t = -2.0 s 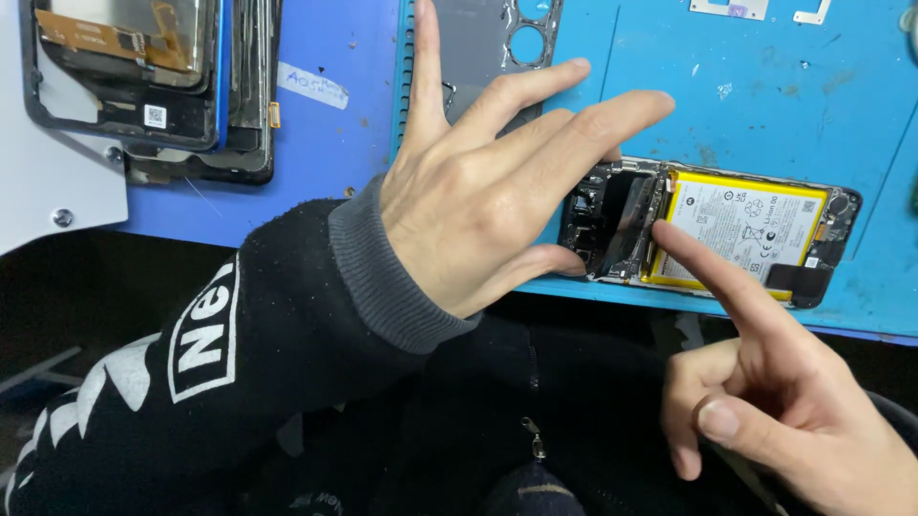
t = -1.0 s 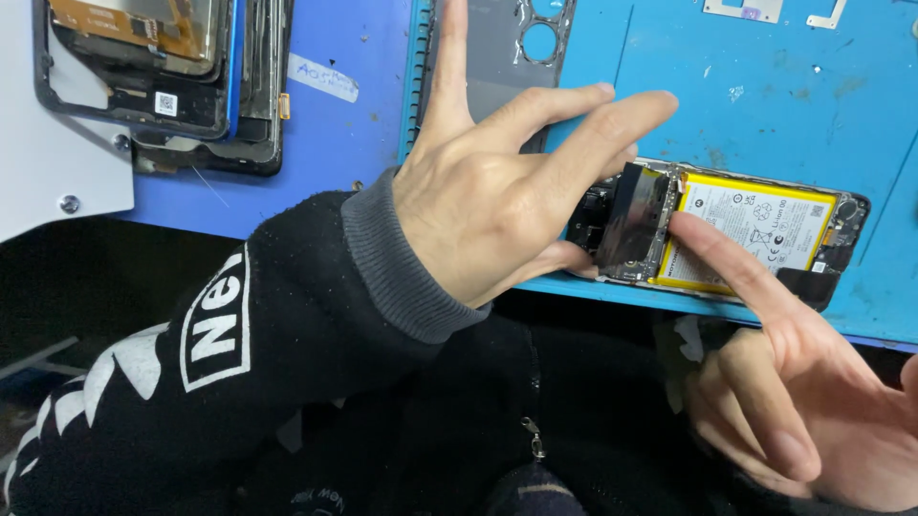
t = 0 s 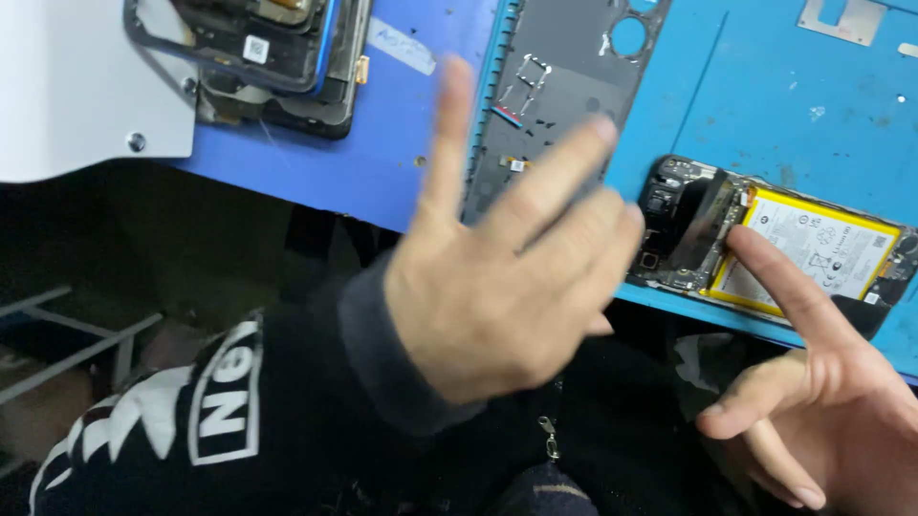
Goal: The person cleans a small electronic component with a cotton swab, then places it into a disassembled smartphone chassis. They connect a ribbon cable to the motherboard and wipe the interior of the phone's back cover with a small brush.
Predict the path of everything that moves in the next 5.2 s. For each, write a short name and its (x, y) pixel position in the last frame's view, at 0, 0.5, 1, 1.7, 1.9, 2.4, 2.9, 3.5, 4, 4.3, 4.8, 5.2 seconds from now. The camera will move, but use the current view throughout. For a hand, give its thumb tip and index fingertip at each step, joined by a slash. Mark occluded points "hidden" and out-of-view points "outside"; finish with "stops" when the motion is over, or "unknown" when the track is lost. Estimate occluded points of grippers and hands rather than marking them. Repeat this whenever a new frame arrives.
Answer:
motherboard with glossy black film flap: (694, 225) (723, 237) (706, 225) (703, 223) (702, 226) (706, 229) (693, 225) (689, 223) (694, 224) (698, 228) (700, 234) (699, 237)
left hand: (592, 295)/(628, 194) (659, 324)/(700, 264) (588, 278)/(615, 207) (566, 281)/(588, 251) (565, 279)/(591, 243) (559, 267)/(584, 232) (575, 278)/(616, 200) (580, 276)/(628, 201) (629, 287)/(676, 166) (671, 278)/(709, 156) (665, 271)/(710, 161) (673, 271)/(703, 170)
right hand: (905, 388)/(761, 283) (900, 366)/(773, 279) (901, 389)/(760, 278) (897, 388)/(758, 274) (887, 386)/(756, 276) (892, 433)/(739, 270) outside/(740, 276) outside/(729, 272) outside/(715, 266) outside/(718, 261) outside/(716, 266) (915, 447)/(710, 264)

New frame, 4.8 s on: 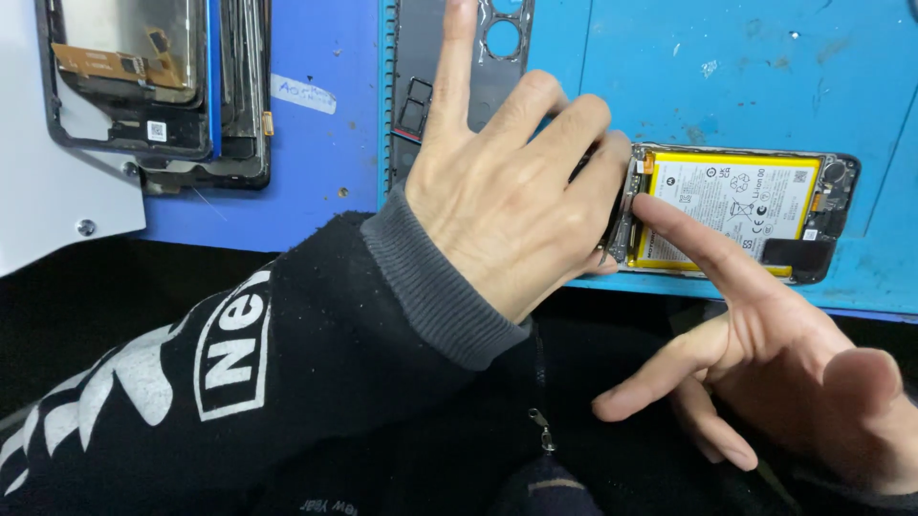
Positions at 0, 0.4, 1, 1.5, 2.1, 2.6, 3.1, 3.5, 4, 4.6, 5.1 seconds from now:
opened smartphone chassis with yellow-edged battery: (700, 211) (698, 214) (697, 211) (700, 205) (697, 202) (699, 203) (702, 203) (701, 206) (695, 204) (656, 210) (658, 206)
motherboard with glossy black film flap: (621, 211) (619, 214) (615, 210) (621, 206) (619, 203) (608, 197) (612, 196) (611, 199) (607, 200) (588, 204) (598, 206)
left hand: (596, 252)/(605, 140) (602, 251)/(602, 150) (589, 254)/(600, 158) (596, 246)/(598, 163) (579, 249)/(613, 134) (548, 275)/(559, 176) (592, 273)/(586, 151) (591, 269)/(597, 151) (588, 258)/(582, 144) (488, 230)/(497, 173) (488, 229)/(493, 181)
right hand: (871, 355)/(667, 236) (834, 395)/(659, 235) (765, 344)/(659, 237) (683, 354)/(661, 212) (615, 328)/(616, 276) (609, 312)/(599, 250) (636, 318)/(597, 254) (632, 327)/(596, 256) (618, 312)/(595, 248) (540, 341)/(573, 222) (544, 317)/(589, 196)

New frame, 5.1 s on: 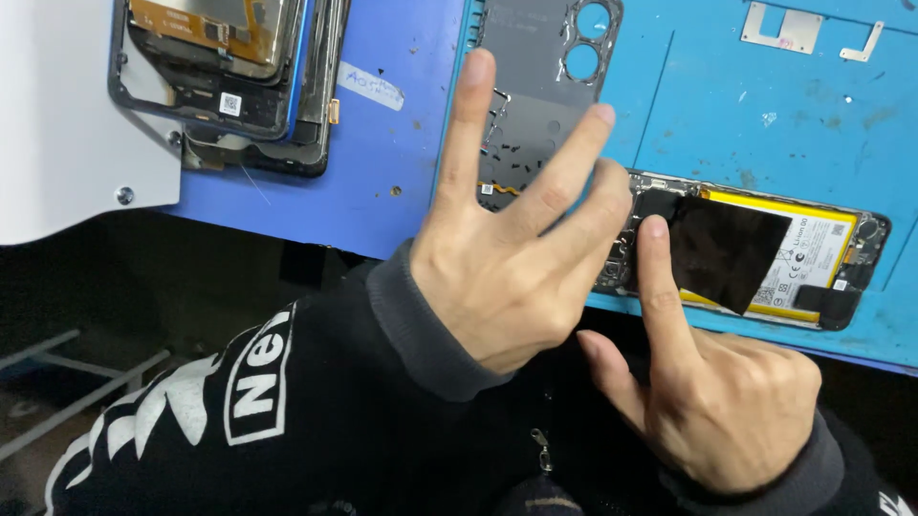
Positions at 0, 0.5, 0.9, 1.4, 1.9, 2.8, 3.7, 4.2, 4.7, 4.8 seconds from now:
opened smartphone chassis with yellow-edged battery: (743, 248) (746, 249) (748, 250) (747, 253) (743, 251) (741, 257) (740, 262) (736, 267) (750, 263) (760, 262)
left hand: (575, 248)/(584, 202) (571, 281)/(596, 229) (543, 280)/(574, 236) (558, 273)/(578, 235) (527, 286)/(574, 236) (533, 286)/(568, 238) (503, 305)/(547, 252) (545, 245)/(566, 228) (541, 304)/(597, 230) (541, 298)/(598, 229)
right hand: (592, 340)/(658, 228) (604, 326)/(652, 226) (604, 330)/(653, 226) (604, 332)/(662, 232) (597, 329)/(655, 224) (595, 332)/(651, 228) (597, 325)/(655, 226) (604, 340)/(640, 291) (600, 317)/(651, 224) (602, 315)/(653, 221)

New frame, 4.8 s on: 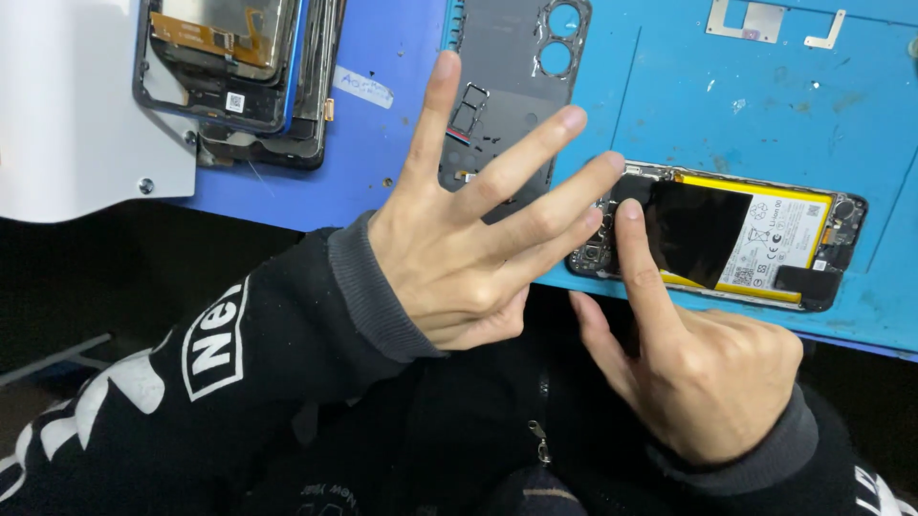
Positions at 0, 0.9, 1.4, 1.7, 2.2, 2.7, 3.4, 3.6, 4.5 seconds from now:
opened smartphone chassis with yellow-edged battery: (719, 236) (771, 232) (713, 241) (703, 241) (698, 243) stops
motherboard with glossy black film flap: (654, 224) (694, 208) (648, 222) (642, 247) stops
left hand: (520, 283)/(569, 214) (615, 285)/(708, 240) (611, 300)/(621, 234) (599, 305)/(605, 228) (576, 292)/(602, 217) (582, 285)/(600, 219) (581, 284)/(600, 220) (580, 288)/(601, 220) (588, 288)/(608, 224)
right hand: (582, 302)/(625, 206) (588, 362)/(611, 306) (746, 331)/(754, 322) (735, 296)/(731, 264) (695, 322)/(667, 281) (663, 310)/(644, 272) (666, 317)/(643, 276) (666, 316)/(645, 275) (683, 307)/(647, 280)

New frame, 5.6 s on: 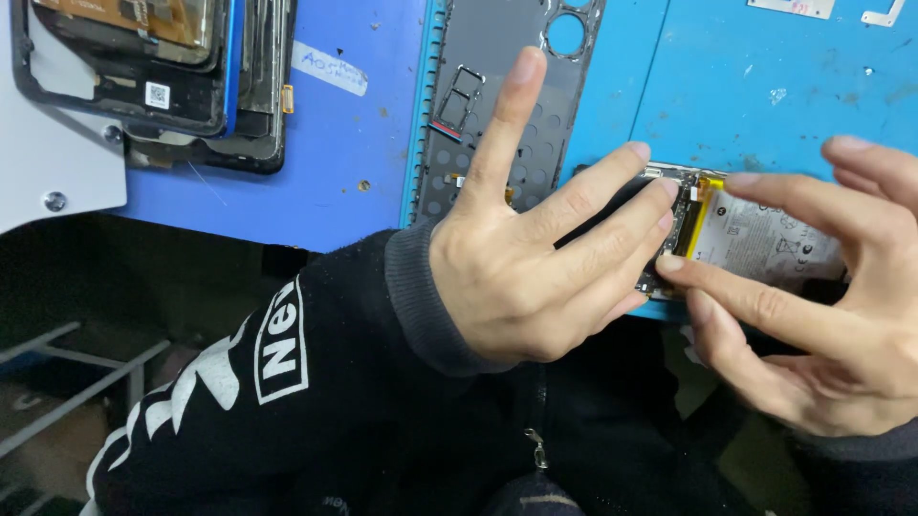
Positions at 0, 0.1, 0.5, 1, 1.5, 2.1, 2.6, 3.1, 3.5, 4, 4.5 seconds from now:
opened smartphone chassis with yellow-edged battery: (733, 241) (731, 242) (736, 252) (733, 253) (741, 255) (741, 261) (745, 260) (742, 236) (731, 227) (738, 240) (743, 245)
left hand: (602, 285)/(630, 215) (599, 289)/(632, 216) (610, 293)/(637, 220) (604, 294)/(639, 222) (612, 298)/(647, 228) (613, 302)/(647, 229) (615, 307)/(649, 229) (613, 304)/(639, 211) (609, 279)/(633, 201) (612, 291)/(636, 206) (622, 309)/(642, 212)
right hand: (707, 298)/(678, 264) (709, 297)/(683, 262) (700, 324)/(675, 279) (729, 339)/(685, 278) (702, 336)/(688, 273) (705, 374)/(675, 281) (705, 380)/(681, 284) (753, 271)/(724, 194) (727, 253)/(701, 190) (744, 236)/(714, 180) (737, 272)/(703, 210)

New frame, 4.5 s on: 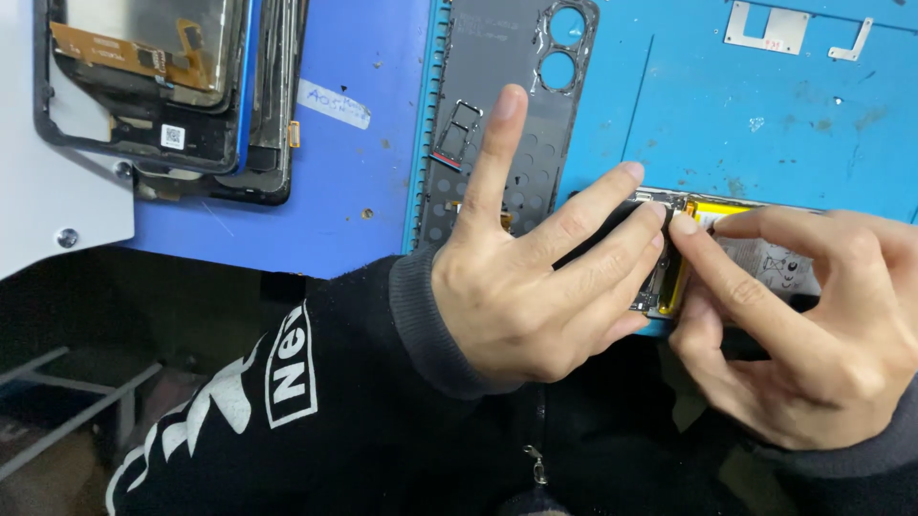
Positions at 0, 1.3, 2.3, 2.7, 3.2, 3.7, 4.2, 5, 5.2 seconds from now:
motherboard with glossy black film flap: (660, 264) (656, 255) (674, 250) (675, 252) hidden hidden hidden (657, 257) (652, 260)
left hand: (610, 325)/(625, 233) (608, 306)/(626, 237) (636, 275)/(636, 208) (639, 295)/(630, 207) (619, 315)/(622, 205) (612, 316)/(616, 210) (605, 311)/(599, 216) (617, 327)/(614, 227) (619, 319)/(614, 222)
right hand: (718, 286)/(682, 230) (733, 203)/(741, 195) (713, 205)/(706, 186) (709, 200)/(705, 185) (709, 204)/(702, 185) (707, 205)/(705, 186) (709, 206)/(707, 184) (711, 209)/(702, 189) (702, 210)/(696, 194)

